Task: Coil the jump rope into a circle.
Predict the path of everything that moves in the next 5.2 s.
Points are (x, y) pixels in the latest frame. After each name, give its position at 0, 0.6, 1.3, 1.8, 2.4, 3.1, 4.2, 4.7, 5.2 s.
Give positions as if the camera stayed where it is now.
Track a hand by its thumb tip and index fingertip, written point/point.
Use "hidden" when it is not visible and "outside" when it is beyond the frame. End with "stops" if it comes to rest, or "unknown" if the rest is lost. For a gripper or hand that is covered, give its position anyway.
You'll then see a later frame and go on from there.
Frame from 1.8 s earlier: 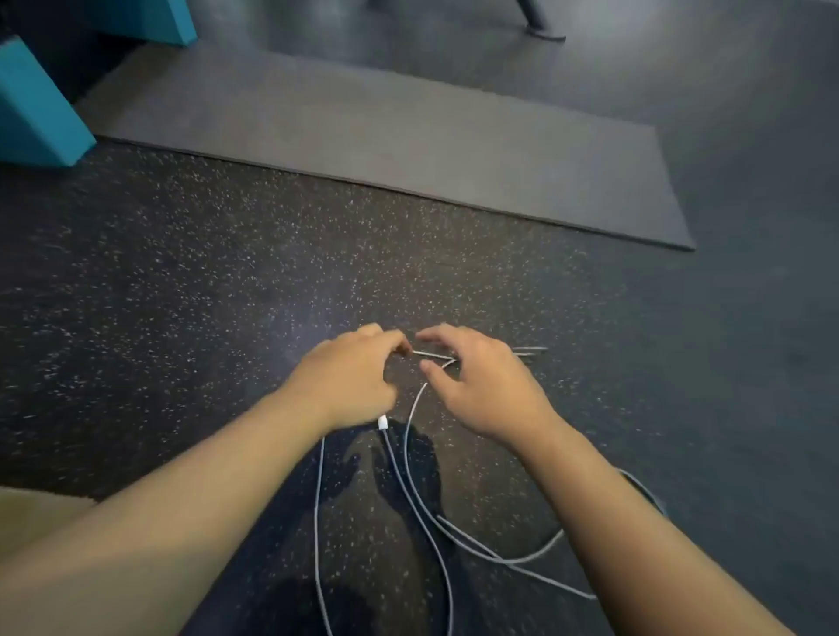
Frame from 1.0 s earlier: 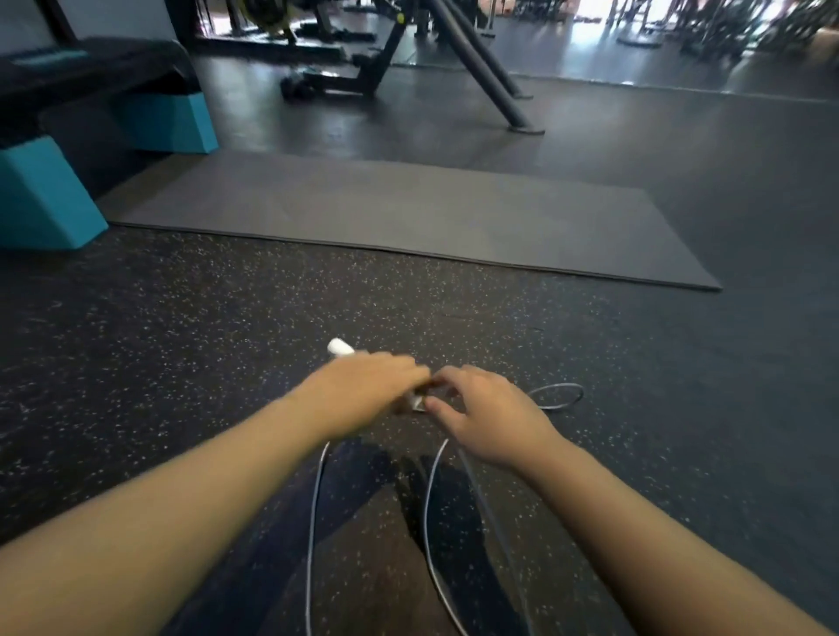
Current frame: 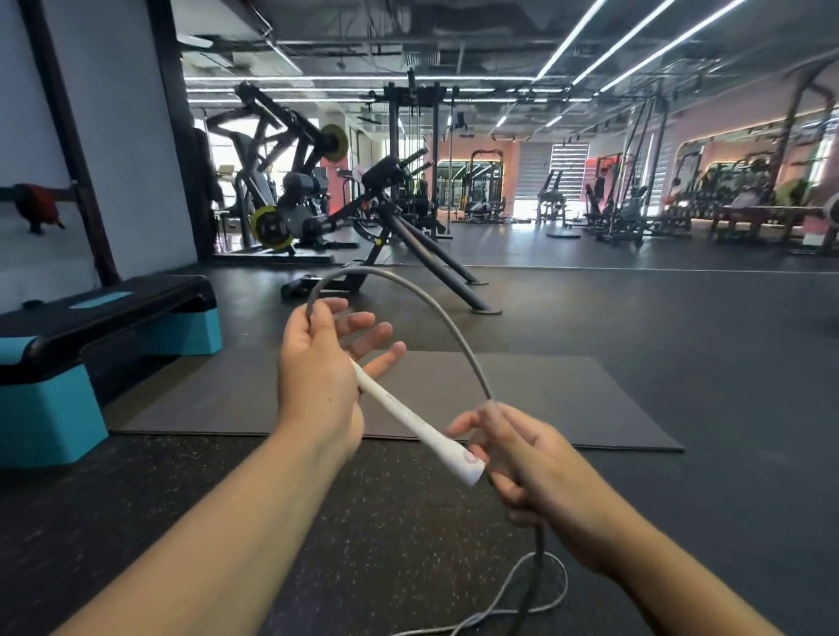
grey jump rope with white handle: (419, 426) (439, 456) (460, 463) (471, 432) (432, 388) (447, 330) (500, 407) (496, 439) (475, 404)
left hand: (317, 303)/(347, 303) (520, 406)/(512, 356) (451, 346)/(467, 364) (498, 415)/(464, 425) (398, 391)/(347, 408) (444, 311)/(479, 303) (515, 316)/(504, 339) (517, 387)/(482, 400) (484, 349)/(423, 392)
right hand: (477, 404)/(454, 437) (456, 427)/(468, 387) (460, 426)/(468, 442) (477, 433)/(497, 445) (561, 416)/(618, 431) (479, 345)/(450, 350) (490, 392)/(506, 409) (495, 401)/(494, 423) (591, 383)/(637, 409)

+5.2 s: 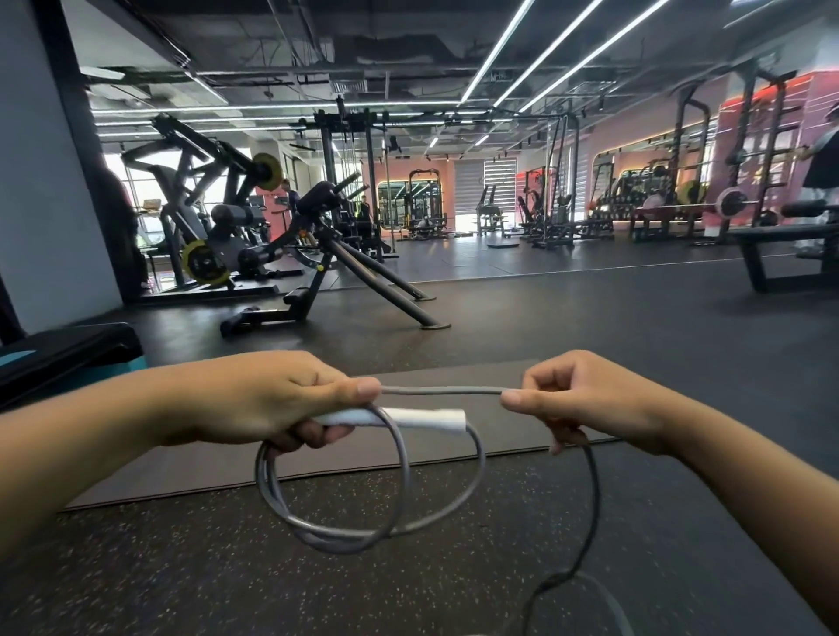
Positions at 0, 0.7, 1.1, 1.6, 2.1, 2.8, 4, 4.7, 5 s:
grey jump rope with white handle: (387, 439) (371, 341) (397, 339) (426, 361) (425, 389) (442, 429) (276, 393) (381, 291) (395, 319)
left hand: (384, 384)/(330, 435) (331, 332)/(375, 341) (402, 358)/(393, 357) (366, 359)/(388, 352) (383, 406)/(394, 402) (388, 357)/(399, 361) (276, 365)/(257, 389) (371, 306)/(421, 317) (372, 315)/(355, 314)
right hand: (500, 401)/(547, 419) (413, 356)/(402, 370) (433, 363)/(425, 379) (452, 324)/(460, 356) (437, 336)/(444, 380) (431, 408)/(445, 419) (512, 381)/(536, 418) (390, 329)/(375, 340) (432, 295)/(403, 335)

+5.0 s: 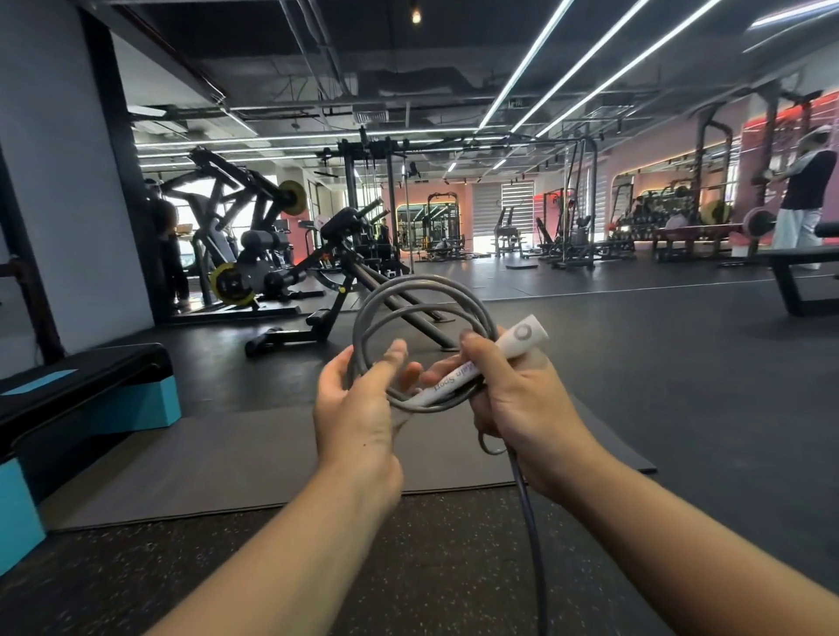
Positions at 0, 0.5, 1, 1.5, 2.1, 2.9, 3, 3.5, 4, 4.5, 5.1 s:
grey jump rope with white handle: (429, 351) (441, 388) (475, 440) (351, 440) (403, 380) (410, 324) (413, 328) (454, 399) (473, 468) (468, 426) (472, 503)
left hand: (406, 347)/(388, 345) (429, 392)/(402, 394) (444, 375)/(456, 345) (326, 384)/(337, 396) (359, 364)/(373, 381) (420, 353)/(440, 354) (431, 346)/(459, 355) (456, 376)/(431, 294) (535, 411)/(516, 396) (478, 360)/(470, 352) (480, 494)/(450, 473)
right hand: (465, 328)/(439, 369) (452, 364)/(451, 435) (448, 407)/(474, 407) (550, 418)/(600, 431) (525, 412)/(491, 420) (431, 365)/(423, 356) (444, 354)/(433, 355) (466, 364)/(474, 383) (489, 336)/(486, 343) (466, 411)/(485, 427) (460, 470)/(471, 462)

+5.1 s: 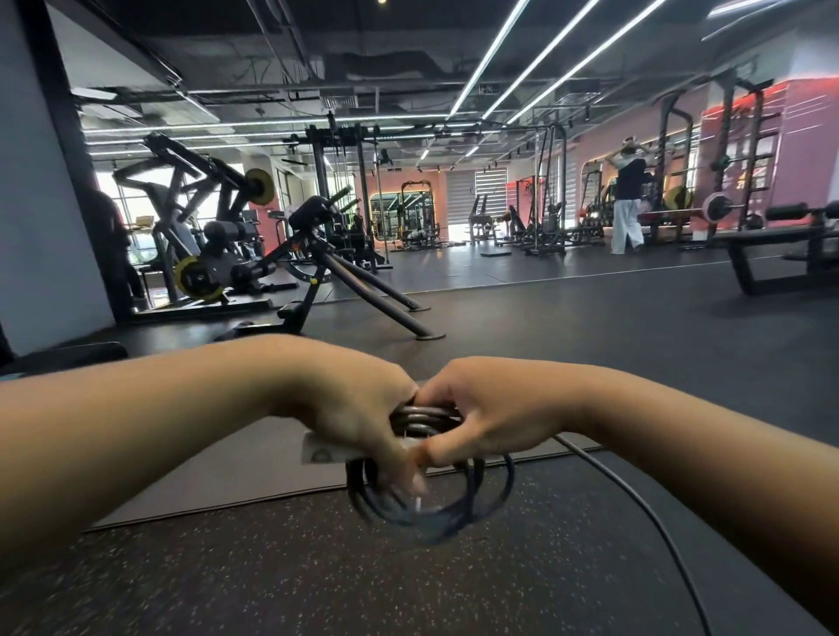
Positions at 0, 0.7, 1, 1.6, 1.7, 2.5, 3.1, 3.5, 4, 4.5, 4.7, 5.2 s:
grey jump rope with white handle: (426, 485) (372, 349) (378, 277) (382, 264) (377, 275) (397, 434) (412, 447) (364, 379) (397, 268) (396, 281) (393, 316) (391, 451)
left hand: (432, 475)/(405, 457) (349, 305)/(347, 347) (350, 251)/(371, 288) (365, 279)/(414, 309) (367, 290)/(426, 320) (437, 377)/(456, 259) (460, 368)/(440, 385) (372, 295)/(370, 322) (318, 251)/(359, 285) (346, 289)/(362, 314) (364, 317)/(295, 282) (460, 334)/(428, 396)
right hand: (413, 453)/(427, 445) (483, 308)/(475, 328) (424, 305)/(388, 336) (393, 316)/(385, 315) (395, 319)/(388, 326) (414, 359)/(407, 333) (405, 338)/(420, 323) (483, 313)/(540, 342) (396, 277)/(375, 301) (419, 269)/(407, 306) (406, 282)/(422, 319) (388, 371)/(398, 389)

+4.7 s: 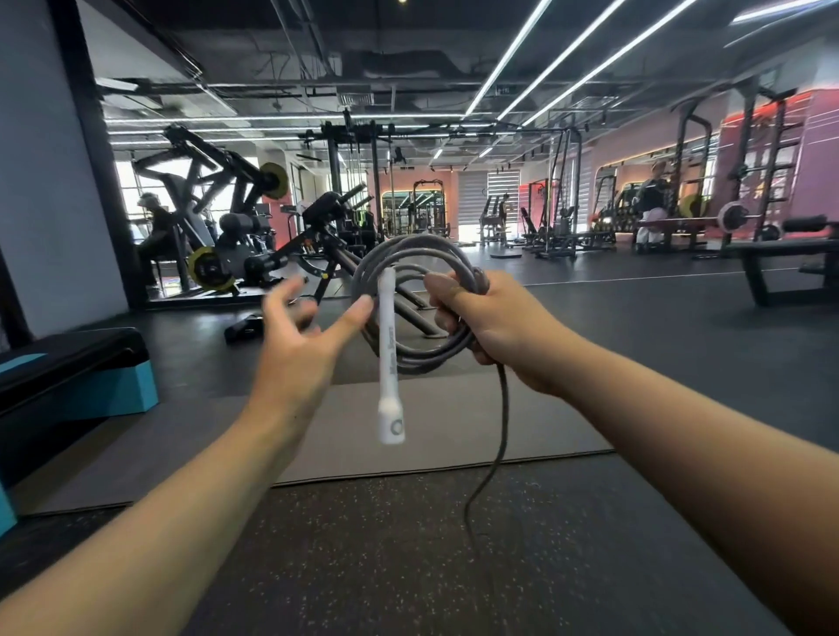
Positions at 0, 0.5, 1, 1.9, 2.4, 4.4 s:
grey jump rope with white handle: (413, 308) (407, 435) (340, 444) (404, 256) (408, 319) (359, 280)
left hand: (388, 307)/(320, 272) (478, 327)/(444, 385) (425, 417)/(372, 406) (346, 235)/(386, 266) (398, 328)/(261, 272) (380, 315)/(402, 310)
right hand: (426, 276)/(441, 312) (407, 360)/(415, 378) (482, 351)/(507, 359) (412, 250)/(411, 278) (420, 308)/(424, 336) (372, 307)/(370, 322)

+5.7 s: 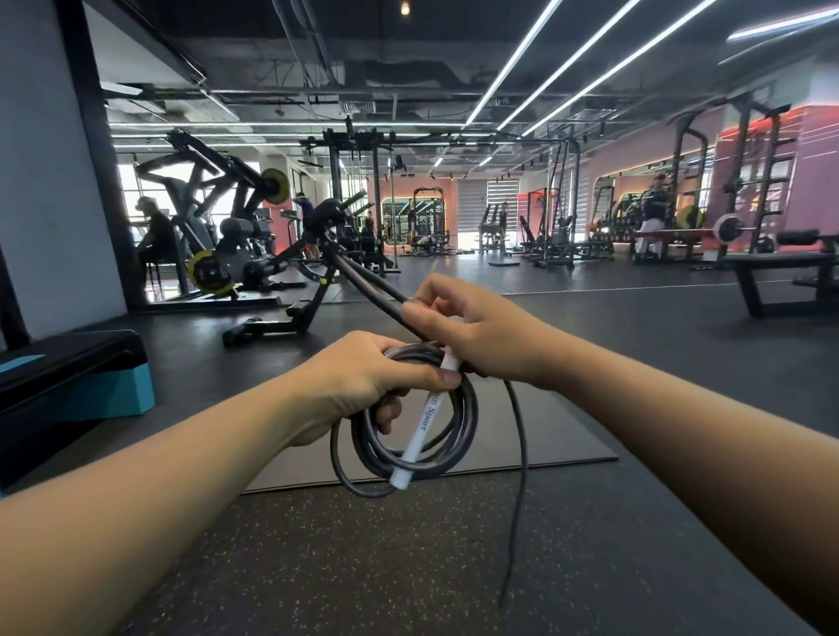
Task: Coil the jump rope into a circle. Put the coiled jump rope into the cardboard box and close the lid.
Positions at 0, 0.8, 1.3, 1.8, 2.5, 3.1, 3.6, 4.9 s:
grey jump rope with white handle: (417, 420) (410, 288) (411, 320) (430, 342) (365, 298) (377, 290) (363, 309) hidden
left hand: (461, 385)/(445, 387) (380, 245)/(397, 280) (382, 289)/(227, 150) (434, 341)/(423, 277) (340, 269)/(345, 282) (372, 317)/(385, 317) (350, 290)/(326, 216) unknown
right hand: (408, 303)/(425, 326) (416, 294)/(409, 312) (440, 305)/(441, 322) (435, 306)/(447, 322) (497, 291)/(489, 321) (372, 313)/(373, 320) (368, 293)/(372, 321) unknown

